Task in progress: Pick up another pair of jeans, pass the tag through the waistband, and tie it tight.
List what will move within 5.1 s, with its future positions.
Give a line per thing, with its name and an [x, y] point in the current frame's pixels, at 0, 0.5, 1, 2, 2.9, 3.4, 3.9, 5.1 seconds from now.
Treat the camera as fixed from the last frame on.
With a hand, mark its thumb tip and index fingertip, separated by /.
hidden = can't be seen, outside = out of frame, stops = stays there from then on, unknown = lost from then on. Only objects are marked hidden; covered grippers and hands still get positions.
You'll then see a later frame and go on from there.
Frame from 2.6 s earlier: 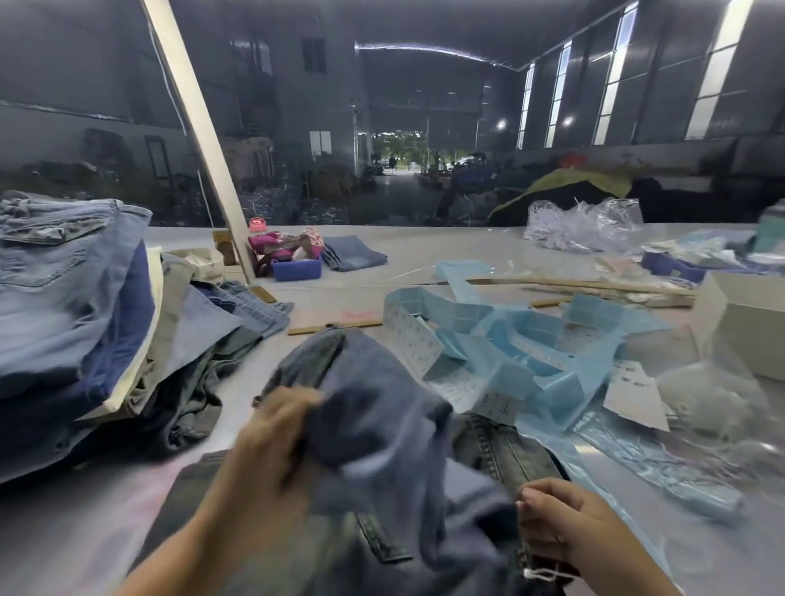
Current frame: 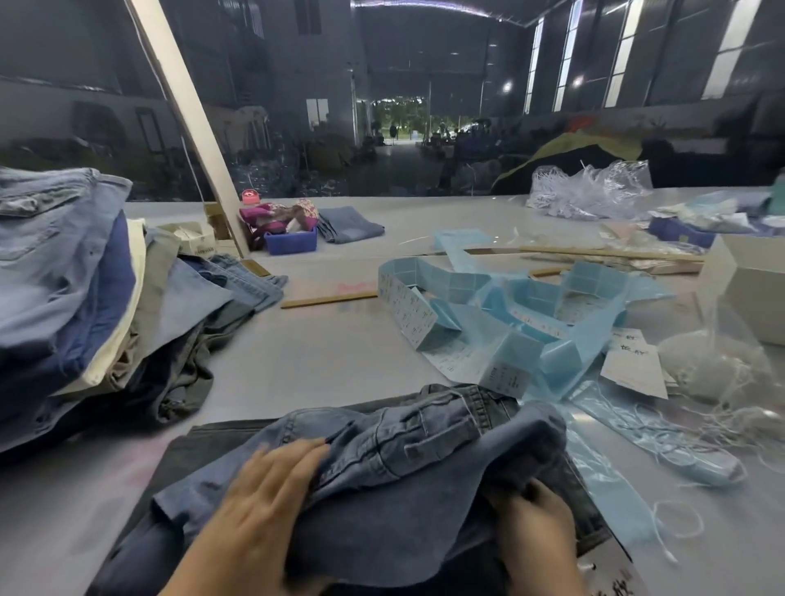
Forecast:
blue jeans: [374, 492] [401, 459] [370, 483] [362, 513] [368, 525] [372, 540] [359, 546] [354, 523]
left hand: [330, 572]/[333, 461] [405, 450]/[373, 426] [455, 483]/[435, 469] [412, 473]/[417, 492] [397, 465]/[423, 481] [413, 393]/[407, 390] [332, 370]/[335, 378] [424, 501]/[432, 460]
right hand: [471, 491]/[472, 504] [510, 432]/[531, 431] [538, 508]/[596, 468] [437, 571]/[402, 538] [494, 515]/[469, 467] [428, 443]/[416, 439] [449, 555]/[445, 534] [473, 478]/[490, 466]

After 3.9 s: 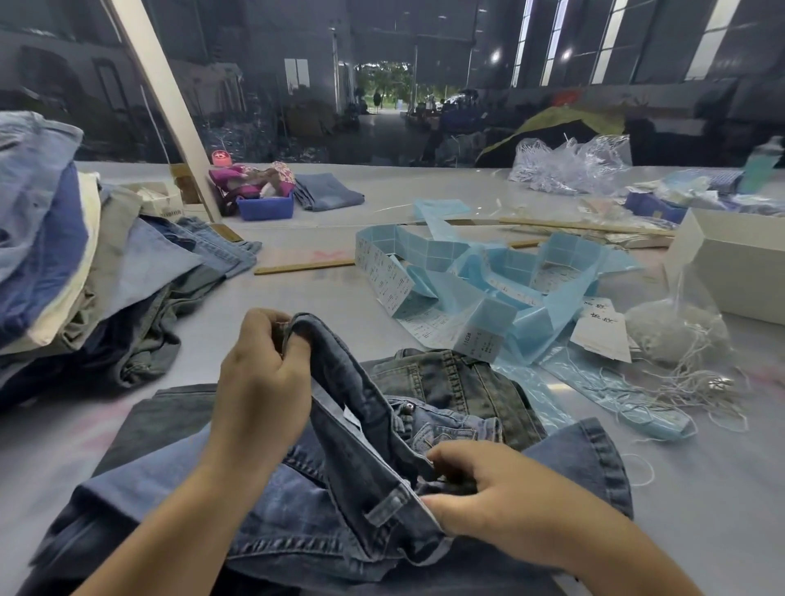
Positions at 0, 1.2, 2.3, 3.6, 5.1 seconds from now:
blue jeans: [325, 498] [322, 477] [330, 477] [324, 494] [351, 438]
left hand: [297, 324]/[300, 332] [390, 453]/[399, 414] [395, 410]/[400, 425] [318, 391]/[345, 393] [481, 333]/[476, 326]
right hand: [411, 500]/[410, 484] [441, 433]/[457, 422] [411, 427]/[423, 402] [336, 365]/[347, 349] [504, 341]/[504, 345]

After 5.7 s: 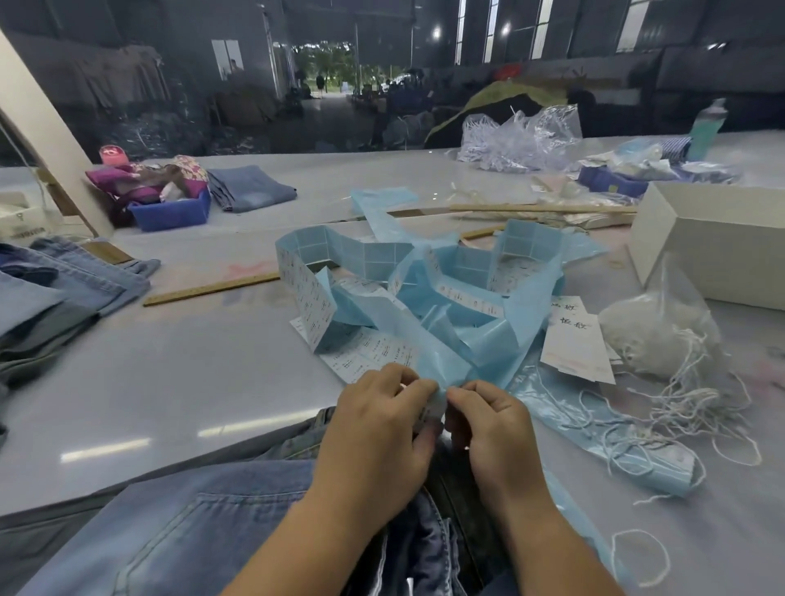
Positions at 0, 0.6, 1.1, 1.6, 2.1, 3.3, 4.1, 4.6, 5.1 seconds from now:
small white size sticker: [435, 408] [406, 417] [443, 406] [486, 393] [537, 377] [582, 332] [573, 343] [580, 347] [576, 350]
left hand: [438, 419]/[434, 394] [424, 405]/[421, 407] [447, 395]/[439, 417] [499, 469]/[492, 496] [532, 431]/[530, 361] [570, 331]/[572, 346] [582, 341]/[541, 341] [572, 342]/[549, 343] [557, 338]/[551, 355]
right hand: [445, 390]/[448, 424] [445, 393]/[455, 440] [476, 413]/[484, 448] [441, 426]/[436, 449] [564, 392]/[564, 410] [647, 388]/[647, 390] [666, 372]/[679, 377] [661, 372]/[674, 393] [704, 349]/[699, 380]

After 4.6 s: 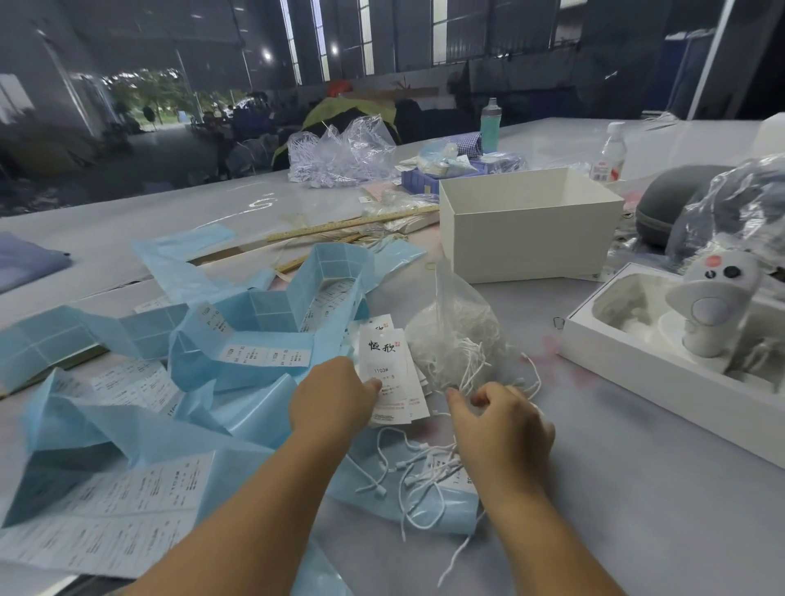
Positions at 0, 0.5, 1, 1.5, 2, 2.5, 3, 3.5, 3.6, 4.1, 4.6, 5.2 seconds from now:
white paper hang tag: [385, 375] [380, 378] [377, 377] [379, 383] [377, 344] [377, 344] outside hidden hidden hidden hidden hidden
small white size sticker: [384, 379] [378, 384] [374, 384] [370, 383] [369, 357] [370, 366] hidden hidden hidden hidden hidden hidden
white tag string: hidden hidden [472, 380] [471, 370] [459, 348] [418, 286] outside hidden hidden hidden hidden hidden
left hand: [374, 375]/[352, 384] [357, 376]/[354, 399] [341, 368]/[344, 373] [353, 344]/[342, 372] [338, 351]/[350, 348] [339, 359]/[369, 337] outside unknown
right hand: [452, 388]/[469, 405] [473, 358]/[471, 397] [473, 378]/[476, 398] [475, 370]/[481, 396] [454, 336]/[460, 360] [442, 269]/[419, 291] outside unknown

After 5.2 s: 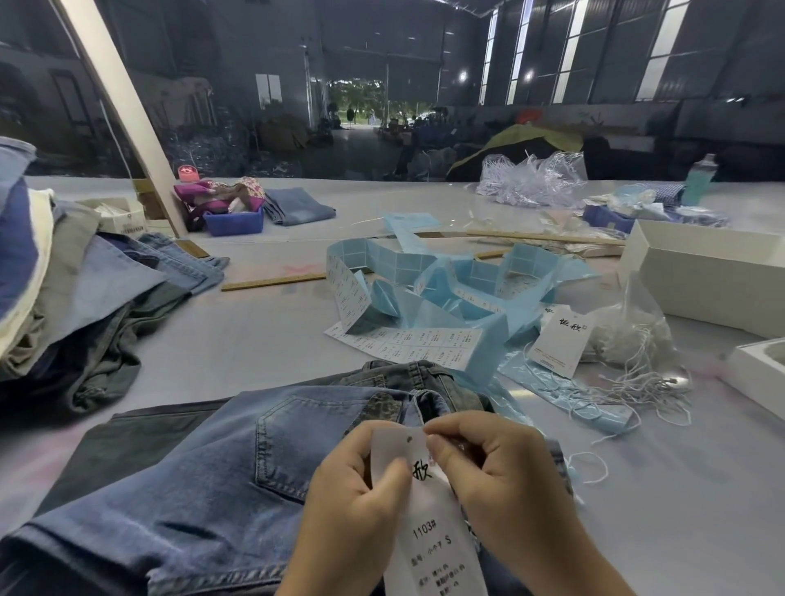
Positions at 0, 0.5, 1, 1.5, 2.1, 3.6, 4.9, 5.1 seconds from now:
white paper hang tag: [423, 516] [424, 516] [437, 521] [436, 522] [424, 537] [422, 592] [410, 545] [410, 542]
small white size sticker: [433, 551] [436, 540] [448, 540] [446, 539] [433, 563] outside hidden hidden
white tag string: hidden hidden [423, 445] [423, 454] hidden [454, 550] [480, 522] [477, 516]
left hand: [406, 464]/[424, 440] [411, 460]/[413, 405] [442, 469]/[439, 463] [426, 448]/[432, 462] [414, 490]/[418, 494] [444, 538]/[445, 515] [439, 440]/[441, 463] [426, 433]/[426, 447]
right hand: [428, 439]/[415, 436] [412, 440]/[404, 429] [414, 433]/[405, 426] [416, 435]/[418, 422] [420, 475]/[407, 468] [435, 517]/[436, 514] [463, 465]/[460, 464] [467, 458]/[454, 451]

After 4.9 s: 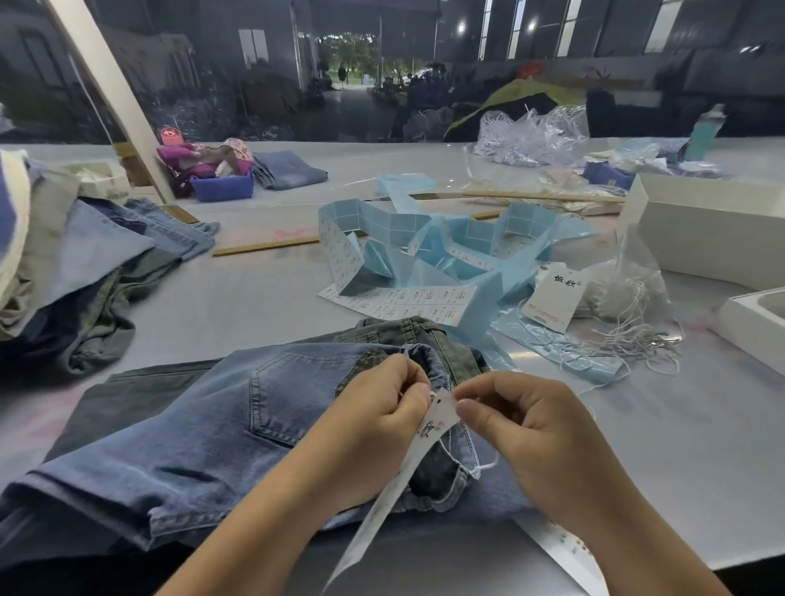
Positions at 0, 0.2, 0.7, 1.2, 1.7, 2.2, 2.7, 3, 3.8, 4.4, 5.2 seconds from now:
white paper hang tag: [399, 479] [398, 475] [453, 495] [506, 507] [465, 513] [450, 509] [436, 504] [433, 500] [431, 495] [426, 479] [467, 495]
white tag string: [466, 457] [463, 451] [471, 457] [498, 398] [422, 412] [406, 412] hidden hidden hidden [385, 382] [449, 412]
left hand: [426, 383]/[429, 404] [413, 375]/[414, 389] [439, 392]/[439, 399] [423, 439]/[406, 435] [410, 357]/[401, 369] [403, 391]/[409, 379] [402, 394]/[424, 389] [396, 395]/[412, 390] [391, 400]/[405, 391] [376, 374]/[382, 380] [446, 386]/[447, 390]
right hand: [450, 406]/[447, 404] [455, 399]/[442, 392] [430, 403]/[433, 426] [497, 415]/[489, 422] [412, 421]/[416, 440] [405, 399]/[402, 418] [397, 404]/[392, 417] [393, 403]/[395, 419] [372, 403]/[389, 428] [391, 391]/[418, 421] [491, 436]/[453, 413]

